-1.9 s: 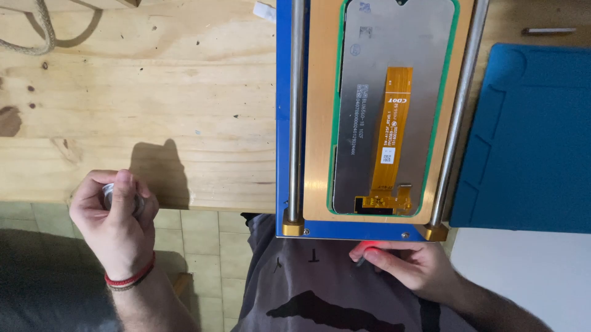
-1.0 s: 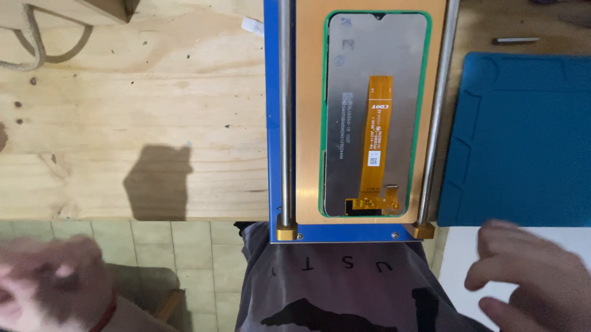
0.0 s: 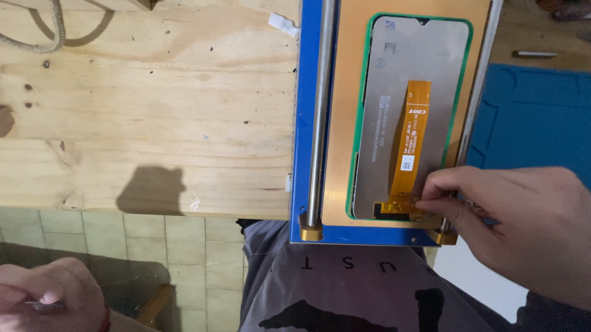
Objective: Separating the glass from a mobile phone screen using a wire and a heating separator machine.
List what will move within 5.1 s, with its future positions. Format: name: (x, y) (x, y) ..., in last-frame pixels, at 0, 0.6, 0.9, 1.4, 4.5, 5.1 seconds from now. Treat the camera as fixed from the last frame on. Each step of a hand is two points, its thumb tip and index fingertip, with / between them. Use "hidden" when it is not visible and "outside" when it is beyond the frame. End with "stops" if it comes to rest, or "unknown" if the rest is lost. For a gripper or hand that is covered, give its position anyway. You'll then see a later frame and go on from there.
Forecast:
round metal wire spool: hidden (45, 302) (44, 302) (45, 300) (143, 80) (131, 115)
phone display panel with orange flex cable: (409, 120) (409, 119) (407, 118) (407, 117) (394, 125) (394, 125)
left hand: (26, 298)/(42, 301) (28, 287)/(41, 299) (25, 288)/(43, 297) (13, 292)/(38, 297) (173, 63)/(170, 78) (157, 93)/(152, 109)
right hand: (426, 207)/(431, 197) (425, 211)/(428, 195) (427, 212)/(426, 195) (426, 208)/(427, 195) (554, 120)/(557, 160) (496, 111)/(499, 133)

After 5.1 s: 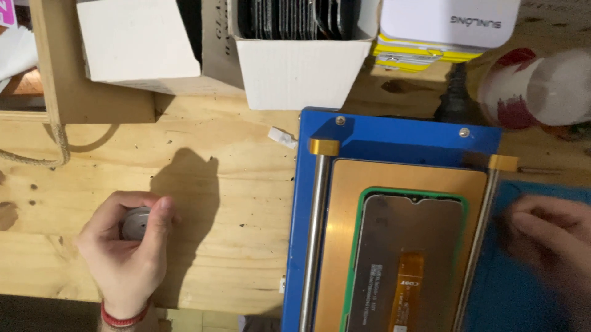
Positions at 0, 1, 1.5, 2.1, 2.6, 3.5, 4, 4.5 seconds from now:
round metal wire spool: (139, 224) (133, 255) (172, 247) (135, 294) (150, 278) (143, 317) (136, 300) (184, 289)
left hand: (165, 199)/(160, 212) (159, 226)/(153, 241) (202, 224)/(194, 236) (160, 266)/(156, 282) (178, 252)/(172, 265) (170, 291)/(164, 308) (159, 274)/(157, 290) (214, 269)/(205, 284)
right hand: (508, 215)/(512, 237) (481, 245)/(479, 265) (479, 264)/(483, 291) (466, 259)/(461, 276) (466, 272)/(473, 298) (469, 268)/(476, 300) (462, 281)/(457, 296) (473, 298)/outside

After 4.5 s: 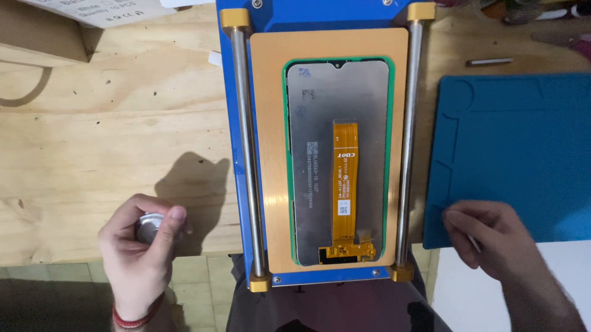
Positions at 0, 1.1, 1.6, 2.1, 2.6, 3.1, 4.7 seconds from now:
round metal wire spool: (151, 228) (121, 276) (144, 248) (85, 282) (77, 297) (58, 303) (65, 293)
small metal rod wire handle: (475, 243) hidden (461, 246) hidden hidden hidden hidden
left hand: (181, 208)/(174, 223) (120, 255)/(127, 266) (153, 226)/(156, 238) (77, 261)/(83, 266) (52, 276)/(68, 287) (16, 284)/(39, 283) (13, 269)/(35, 266)
right hand: (447, 210)/(456, 240) (429, 210)/(430, 227) (450, 219)/(440, 235) (518, 233)/(511, 255) (548, 230)/(535, 246) (524, 232)/(508, 241) (543, 206)/(525, 213)

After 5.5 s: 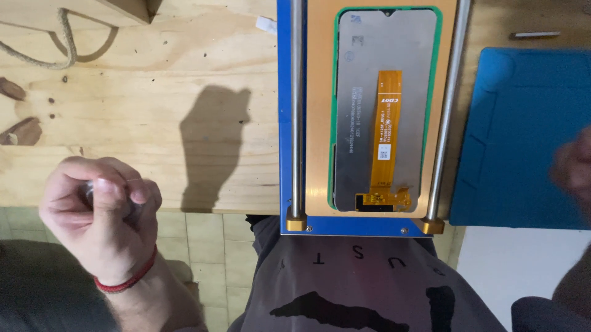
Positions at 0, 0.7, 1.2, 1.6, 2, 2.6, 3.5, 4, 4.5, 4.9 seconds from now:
round metal wire spool: (111, 201) (101, 203) (104, 190) (144, 186) (172, 207) hidden (124, 35) (128, 41) (131, 67) (121, 121)
small metal rod wire handle: hidden hidden hidden (538, 181) (549, 203) hidden hidden hidden hidden (533, 109)
left hand: (105, 178)/(118, 188) (85, 178)/(103, 193) (92, 166)/(107, 179) (161, 168)/(161, 182) (195, 191)/(190, 202) (98, 273)/(101, 269) (152, 16)/(154, 43) (157, 25)/(159, 50) (157, 50)/(158, 70) (139, 99)/(142, 117)

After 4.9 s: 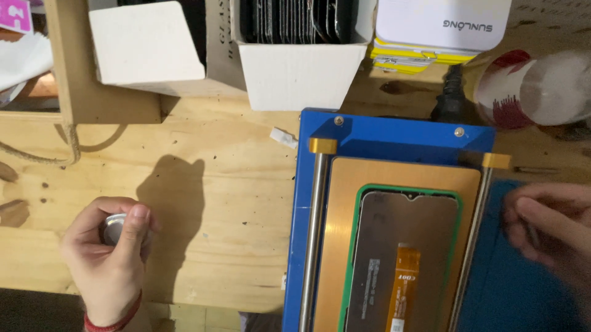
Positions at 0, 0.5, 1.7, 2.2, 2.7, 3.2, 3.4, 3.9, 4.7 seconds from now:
round metal wire spool: (118, 230) (158, 215) (163, 228) (138, 268) (150, 241) (186, 242) (175, 249) (135, 279) (172, 267)
small metal rod wire handle: (533, 234) (517, 261) (501, 270) (496, 244) (483, 270) (505, 284) (503, 280) (477, 277) (485, 302)
left hand: (141, 204)/(141, 221) (184, 192)/(180, 209) (188, 206)/(185, 221) (155, 246)/(157, 261) (170, 219)/(169, 233) (213, 225)/(208, 238) (198, 230)/(193, 244) (152, 258)/(155, 272) (192, 248)/(190, 266)
right hand: (514, 203)/(504, 218) (504, 228)/(487, 240) (494, 240)/(481, 256) (484, 214)/(473, 226) (473, 243)/(466, 258) (501, 253)/(485, 265) (497, 249)/(481, 254) (468, 252)/(453, 266) (476, 271)/(460, 275)

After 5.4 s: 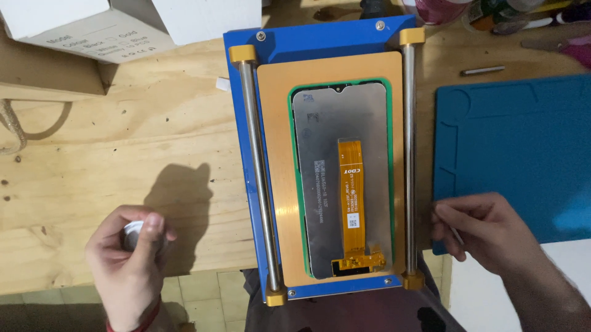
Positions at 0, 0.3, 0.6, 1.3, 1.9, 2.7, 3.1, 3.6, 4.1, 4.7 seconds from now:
round metal wire spool: (139, 236) (140, 239) (114, 262) (111, 290) (108, 304) (108, 308) (110, 305) (110, 303) (102, 278) (58, 256)
phone display panel with orange flex cable: (343, 180) (346, 181) (347, 176) (347, 176) (352, 172) (358, 174) (360, 175) (352, 175) stops
small metal rod wire handle: (456, 235) (465, 235) (470, 217) (458, 224) (444, 233) (473, 238) (498, 240) (469, 215) hidden hidden
left hand: (157, 215)/(158, 231) (157, 218)/(159, 233) (118, 238)/(129, 248) (118, 269)/(126, 276) (117, 283)/(126, 290) (122, 283)/(131, 292) (124, 282)/(130, 291) (124, 277)/(129, 288) (118, 252)/(121, 264) (62, 224)/(73, 241)
right hand: (440, 210)/(430, 224) (451, 210)/(437, 216) (463, 191)/(448, 196) (403, 251)/(387, 232) (409, 248)/(401, 243) (424, 255)/(416, 237) (439, 250)/(435, 240) (426, 236)/(419, 227) (498, 177)/(505, 205) (466, 156)/(468, 181)

